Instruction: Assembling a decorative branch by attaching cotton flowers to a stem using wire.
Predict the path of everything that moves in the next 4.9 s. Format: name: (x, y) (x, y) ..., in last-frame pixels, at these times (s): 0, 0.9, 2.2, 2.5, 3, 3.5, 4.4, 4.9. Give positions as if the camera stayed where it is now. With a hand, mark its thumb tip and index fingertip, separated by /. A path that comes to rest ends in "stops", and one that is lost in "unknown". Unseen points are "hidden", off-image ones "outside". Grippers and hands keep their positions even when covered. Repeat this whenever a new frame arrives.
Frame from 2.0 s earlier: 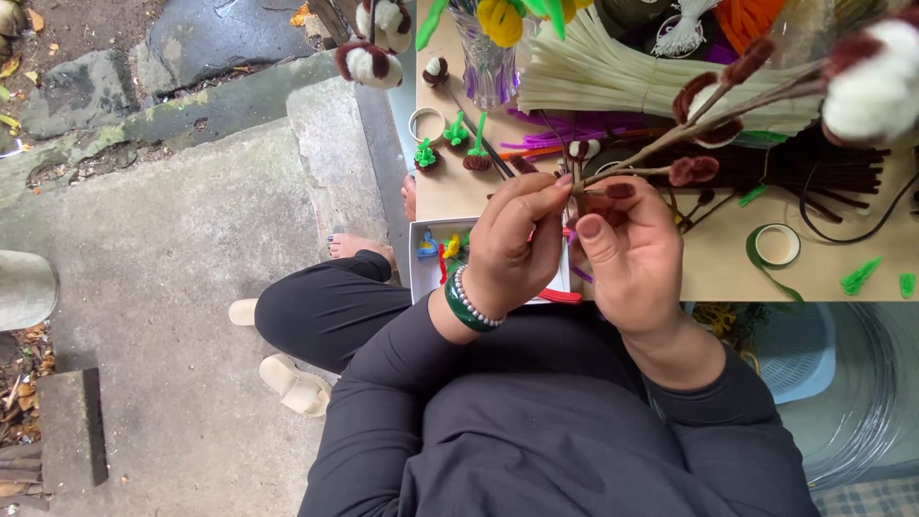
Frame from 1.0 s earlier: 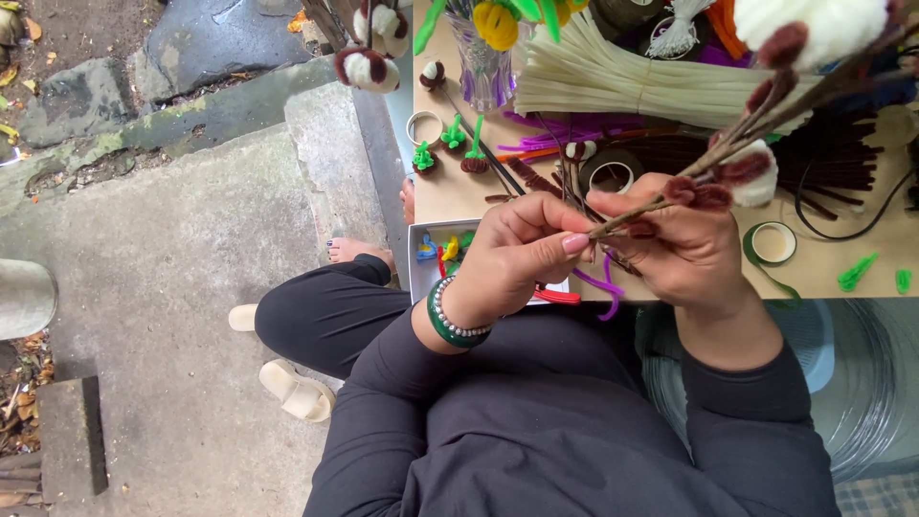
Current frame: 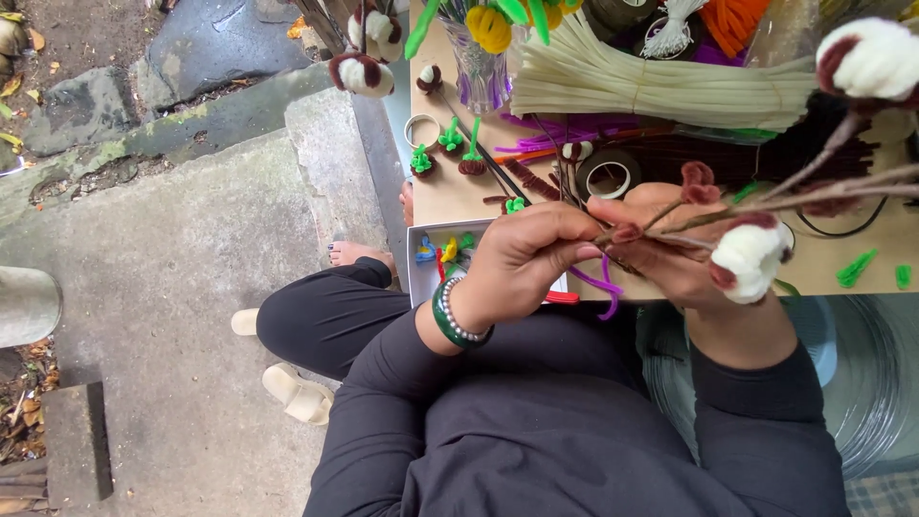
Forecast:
brown branch with cotton flowers: (761, 204) (765, 121) (800, 130) (803, 103) outside outside (902, 92) (806, 75)
large white cotton flower: hidden (644, 262) (644, 262) (644, 262) (644, 262) (642, 262) (632, 36) (650, 100)
strip of brown floral tape: hidden hidden hidden hidden (911, 187) (754, 226) (709, 179) hidden
left hand: (593, 252)/(601, 234) (596, 226)/(607, 218) (624, 233)/(644, 233) (638, 218)/(661, 195) (769, 225)/(781, 256) (634, 239)/(627, 238) (621, 78)/(644, 47) (648, 150)/(662, 141)
right hand: (606, 242)/(611, 217) (617, 232)/(610, 185) (652, 233)/(715, 155) (642, 208)/(662, 208) (793, 218)/(804, 187) outside (727, 156)/(745, 143) (661, 152)/(680, 159)

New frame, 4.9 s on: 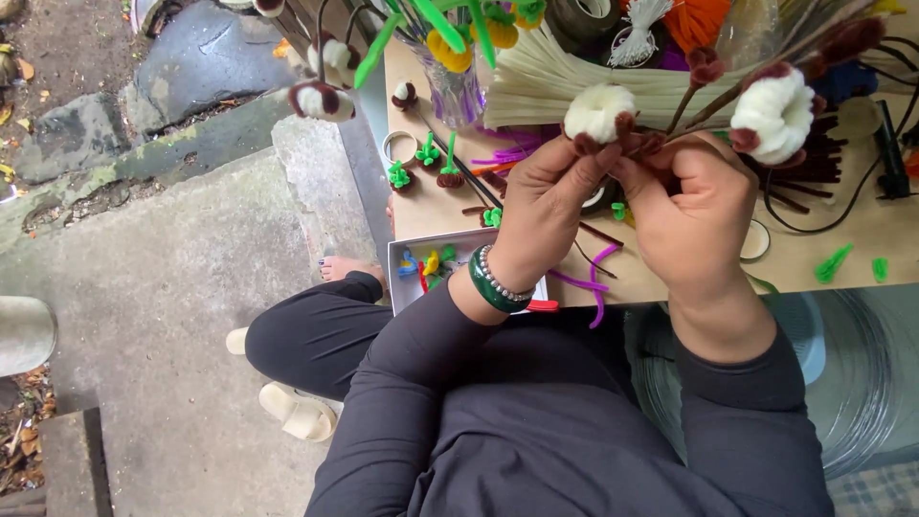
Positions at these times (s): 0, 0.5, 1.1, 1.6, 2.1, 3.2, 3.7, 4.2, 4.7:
brown branch with cotton flowers: (747, 83) (704, 64) (718, 73) (730, 70) (739, 64) (781, 62) (772, 70) (820, 74) (773, 56)
large white cotton flower: (600, 115) (603, 127) (595, 149) (627, 123) (615, 150) (680, 101) (645, 115) (680, 87) (653, 68)
left hand: (606, 161)/(618, 152) (603, 168)/(613, 130) (607, 183)/(614, 154) (603, 167)/(614, 124) (604, 199)/(623, 173) (631, 173)/(645, 158) (643, 178)/(649, 151) (622, 162)/(632, 142) (613, 155)/(622, 134)
right hand: (620, 161)/(638, 167) (611, 169)/(626, 177) (615, 159)/(633, 196) (610, 177)/(629, 177) (620, 176)/(635, 176) (646, 150)/(658, 163) (654, 147)/(668, 144) (621, 153)/(652, 172) (634, 161)/(646, 154)

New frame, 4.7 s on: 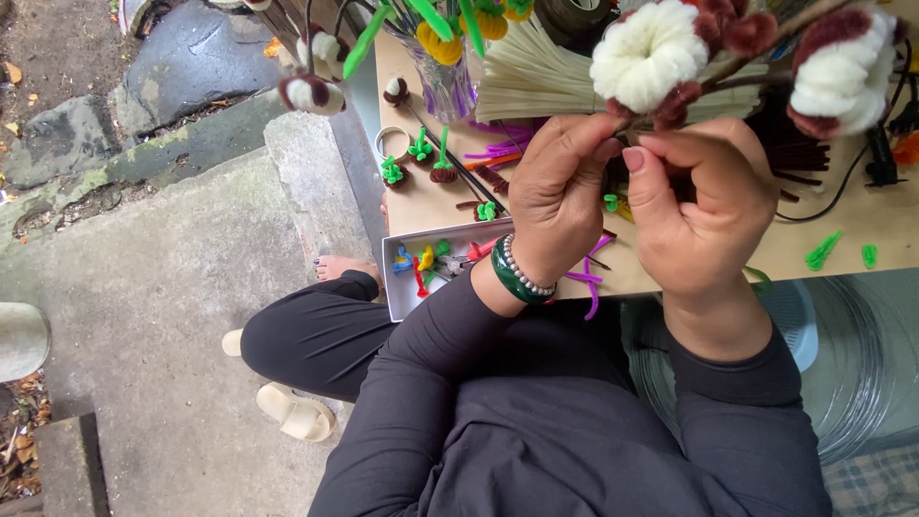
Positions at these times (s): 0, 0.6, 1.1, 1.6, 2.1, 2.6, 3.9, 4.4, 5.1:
brown branch with cotton flowers: (768, 43) (719, 23) (759, 55) (821, 195) (827, 240) (822, 180) (815, 85) (806, 78) (790, 71)
large white cotton flower: (649, 56) (652, 27) (674, 38) (763, 142) (749, 189) (707, 145) (822, 20) (909, 148) (890, 155)
strip of brown floral tape: hidden (624, 166) (652, 209) (625, 198) (618, 221) (583, 189) (595, 170) (620, 142) (634, 145)
left hand: (609, 145)/(618, 124) (574, 129)/(585, 103) (606, 161)/(616, 142) (647, 225)/(666, 215) (655, 255)/(686, 234) (640, 222)/(656, 212) (653, 188)/(683, 161) (643, 185)/(667, 165) (657, 179)/(670, 177)
right hand: (630, 150)/(643, 143) (624, 205)/(639, 211) (687, 137)/(694, 142) (603, 177)/(605, 155) (597, 130)/(605, 59) (645, 226)/(643, 193) (667, 160)/(675, 161) (661, 161)/(677, 148) (677, 161)/(672, 157)

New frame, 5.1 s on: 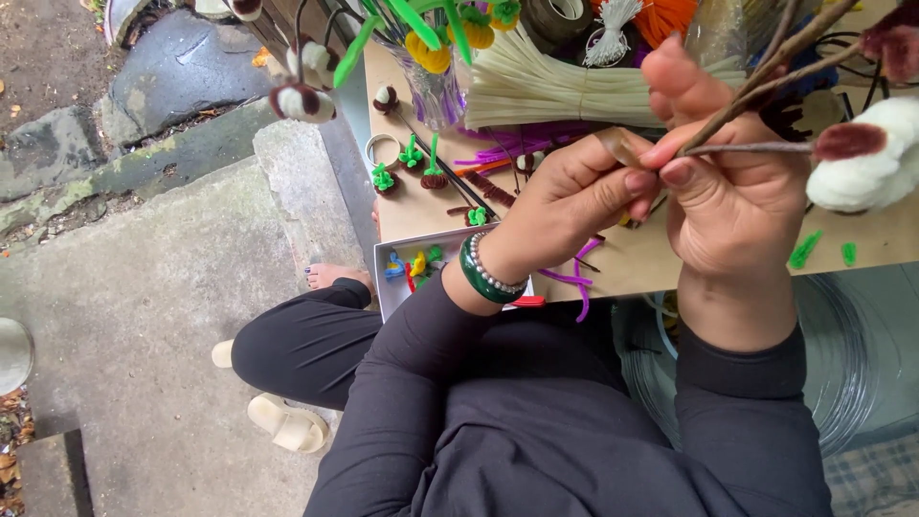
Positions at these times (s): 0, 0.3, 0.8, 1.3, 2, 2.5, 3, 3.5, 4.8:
brown branch with cotton flowers: (768, 75) (803, 105) (788, 138) (812, 95) (809, 94) (810, 74) (823, 34) (735, 45) (719, 59)
large white cotton flower: (866, 155) (795, 30) (825, 77) (797, 22) outside outside (754, 56) (687, 25) (784, 131)
strip of brown floral tape: (620, 148) (578, 153) (549, 155) (556, 178) (550, 173) (568, 160) (599, 154) (598, 208) hidden
left hand: (643, 181)/(656, 179) (641, 173)/(661, 109) (593, 142)/(613, 141) (624, 178)/(644, 170) (624, 183)/(621, 171) (638, 173)/(636, 163) (555, 154)/(590, 146) (559, 270)/(558, 265) (633, 210)/(639, 197)
right hand: (662, 163)/(657, 159) (683, 144)/(711, 120) (668, 156)/(780, 96) (677, 146)/(652, 119) (686, 149)/(685, 144) (714, 154)/(678, 124) (647, 149)/(617, 142) (699, 169)/(659, 157) (665, 181)/(655, 162)

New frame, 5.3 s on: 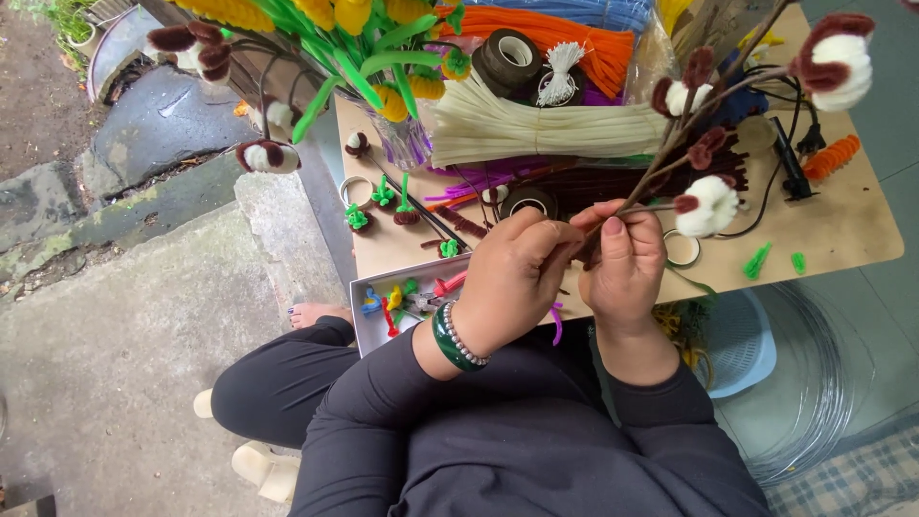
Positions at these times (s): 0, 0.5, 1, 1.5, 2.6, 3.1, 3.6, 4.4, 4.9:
brown branch with cotton flowers: (682, 126) (643, 111) (358, 109) (415, 107) (464, 129) (513, 122) (522, 125) (781, 245) (780, 184)
large white cotton flower: (707, 205) (591, 217) (337, 143) (386, 126) (439, 179) (475, 172) (480, 162) (643, 162) (731, 161)
strip of brown floral tape: hidden hidden (409, 247) (416, 247) hidden hidden hidden (679, 229) (611, 232)
left hand: (569, 242)/(580, 236) (479, 239)/(483, 232) (392, 205)/(383, 182) (395, 202)/(393, 192) (460, 217)/(462, 184) (483, 204)/(465, 170) (498, 198)/(481, 146) (464, 222)/(469, 213) (495, 214)/(484, 216)
right hand: (613, 216)/(598, 212) (508, 228)/(503, 223) (385, 177)/(395, 175) (409, 184)/(425, 180) (493, 237)/(510, 225) (498, 242)/(508, 215) (498, 236)/(520, 215) (805, 232)/(796, 232) (673, 240)/(717, 221)

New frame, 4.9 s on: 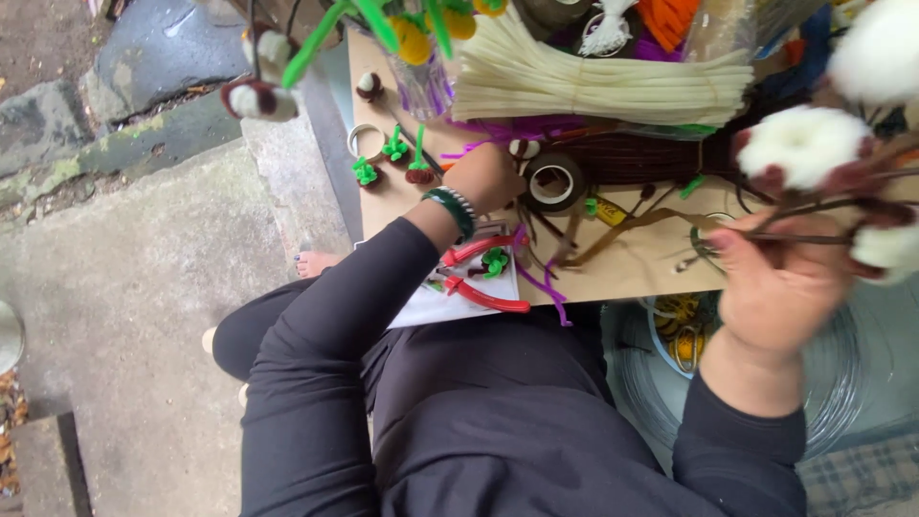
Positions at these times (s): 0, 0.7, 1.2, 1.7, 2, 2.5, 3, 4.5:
brown branch with cotton flowers: (862, 180) (764, 79) (765, 95) (882, 238) (810, 114) (731, 94) (737, 75) (696, 103)
large white cotton flower: (804, 146) (693, 96) (782, 198) outside (817, 220) (714, 219) (737, 185) (697, 223)
small white cotton flower: (524, 148) (419, 74) (537, 150) (593, 124) (627, 109) (626, 155) (636, 157) (584, 173)
strip of brown floral tape: (646, 218) (580, 214) (572, 231) (641, 265) (616, 238) hidden hidden hidden
left hand: (514, 185)/(501, 186) (462, 112)/(466, 115) (504, 161)/(510, 138) (487, 152)/(497, 129) (589, 189)/(595, 171) (639, 202)/(633, 186) (634, 216)/(631, 197) (625, 212)/(637, 200)
right hand: (716, 232)/(775, 217) (656, 200)/(654, 179) (662, 201)/(672, 186) (771, 285)/(788, 270) (684, 243)/(700, 227) (635, 209)/(661, 196) (627, 209)/(638, 212) (636, 217)/(664, 194)

